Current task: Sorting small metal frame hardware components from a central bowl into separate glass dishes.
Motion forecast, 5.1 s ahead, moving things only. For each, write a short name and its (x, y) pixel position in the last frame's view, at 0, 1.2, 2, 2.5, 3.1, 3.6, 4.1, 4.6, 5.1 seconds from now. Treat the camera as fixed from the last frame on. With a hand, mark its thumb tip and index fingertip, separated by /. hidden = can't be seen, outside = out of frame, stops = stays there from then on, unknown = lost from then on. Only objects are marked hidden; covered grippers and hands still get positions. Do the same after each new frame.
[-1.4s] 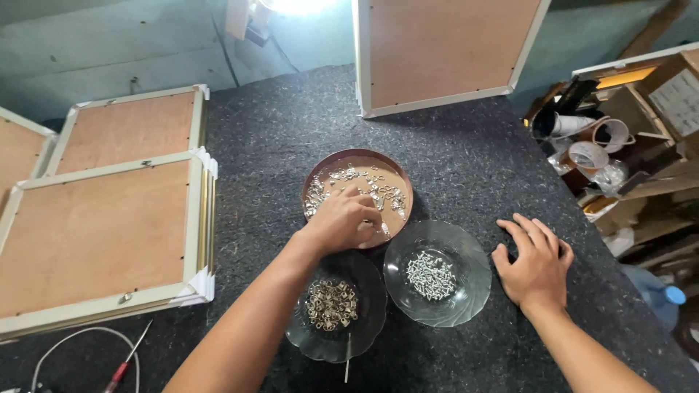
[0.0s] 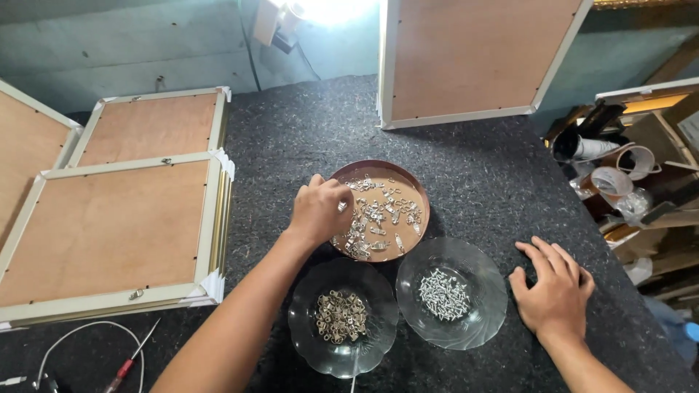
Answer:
left hand: (348, 201)/(349, 207) (352, 199)/(354, 195) (366, 200)/(365, 202) (453, 251)/(447, 247) (391, 203)/(391, 200) (369, 195)/(372, 192) (372, 198)/(373, 199) (364, 210)/(356, 205) (430, 241)/(434, 231)

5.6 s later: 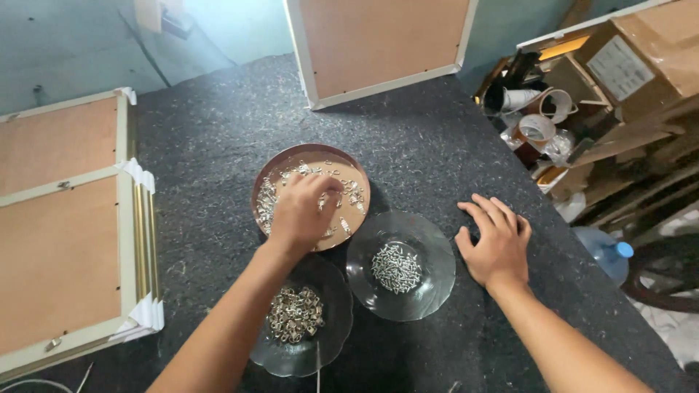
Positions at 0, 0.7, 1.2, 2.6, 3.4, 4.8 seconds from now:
left hand: (336, 199)/(339, 191) (306, 201)/(305, 195) (323, 191)/(323, 190) (309, 202)/(310, 199) (393, 250)/(399, 232) (316, 193)/(323, 193)

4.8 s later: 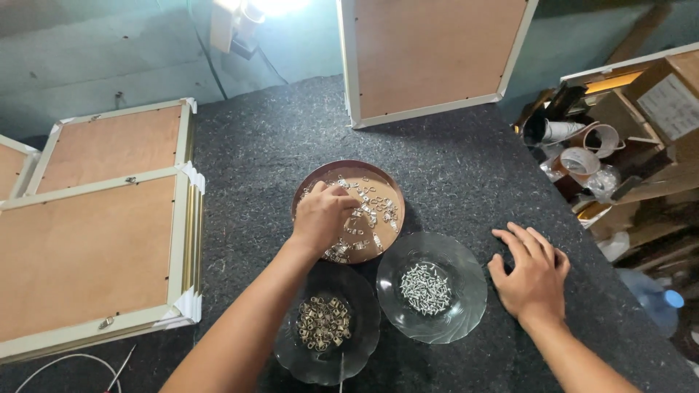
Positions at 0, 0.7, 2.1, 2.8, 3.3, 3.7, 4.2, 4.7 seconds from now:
small silver screw: hidden hidden hidden hidden (380, 216) (426, 238) hidden hidden
left hand: (352, 207)/(358, 208) (349, 211)/(345, 207) (358, 210)/(360, 205) (350, 220)/(348, 218) (380, 222)/(380, 215) (423, 247)/(427, 239) (342, 215)/(344, 211) (337, 197)/(338, 192)

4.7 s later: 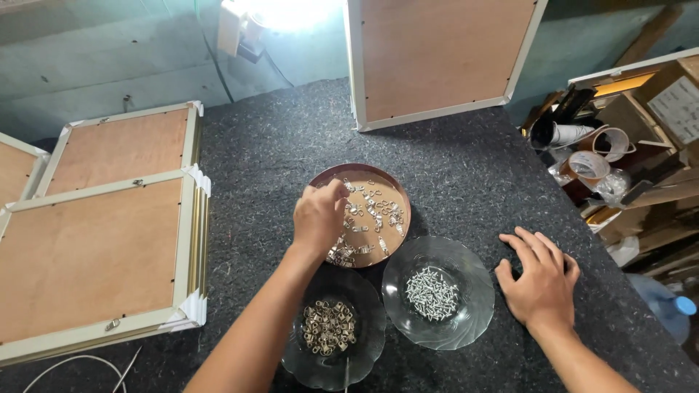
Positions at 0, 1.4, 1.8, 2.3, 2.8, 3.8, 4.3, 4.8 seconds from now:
left hand: (343, 200)/(343, 195) (299, 246)/(304, 221) (280, 273)/(281, 249) (277, 273)/(273, 246) stops
right hand: (504, 262)/(501, 240) (506, 264)/(506, 240) (507, 266)/(508, 241) (508, 265)/(505, 242) (500, 217)/(496, 207) (329, 210)/(337, 206) (439, 247)/(425, 239) (415, 231)/(409, 229)

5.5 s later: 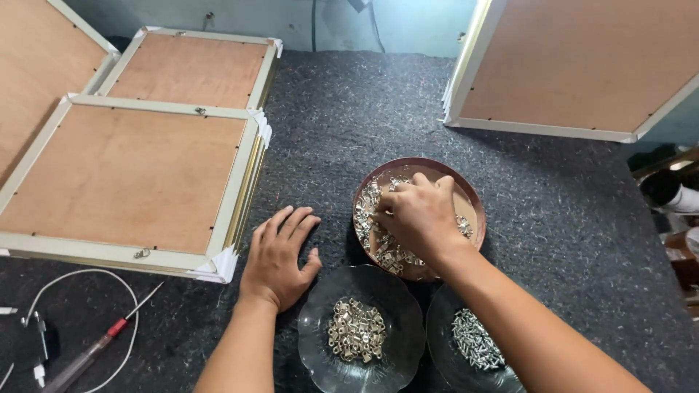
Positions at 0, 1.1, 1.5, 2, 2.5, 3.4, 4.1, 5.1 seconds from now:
small silver screw: hidden hidden (397, 208) (505, 299) hidden hidden hidden hidden
right hand: (378, 220)/(385, 214) (376, 227)/(383, 216) (399, 207)/(406, 213) (511, 299)/(505, 299) (472, 263)/(465, 263) (403, 223)/(396, 218) (403, 212)/(403, 206) (398, 209)/(398, 207)

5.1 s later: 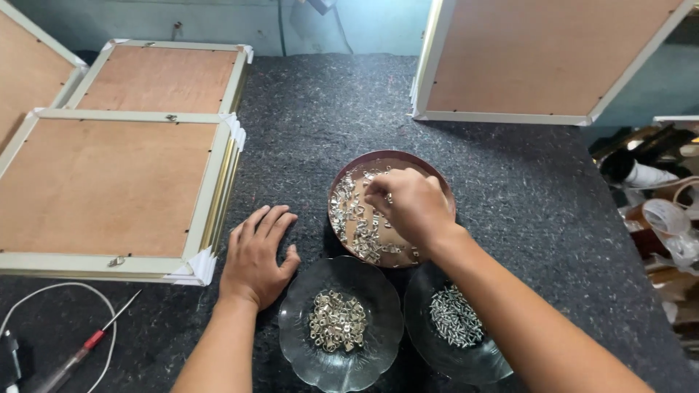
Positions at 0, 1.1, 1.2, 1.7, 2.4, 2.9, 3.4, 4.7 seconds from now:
right hand: (371, 199)/(372, 197) (425, 244)/(416, 235) (400, 228)/(399, 226) (367, 215)/(369, 212) (356, 205)/(360, 199) (448, 250)/(438, 239) (510, 288)/(485, 268) (363, 179)/(369, 177)

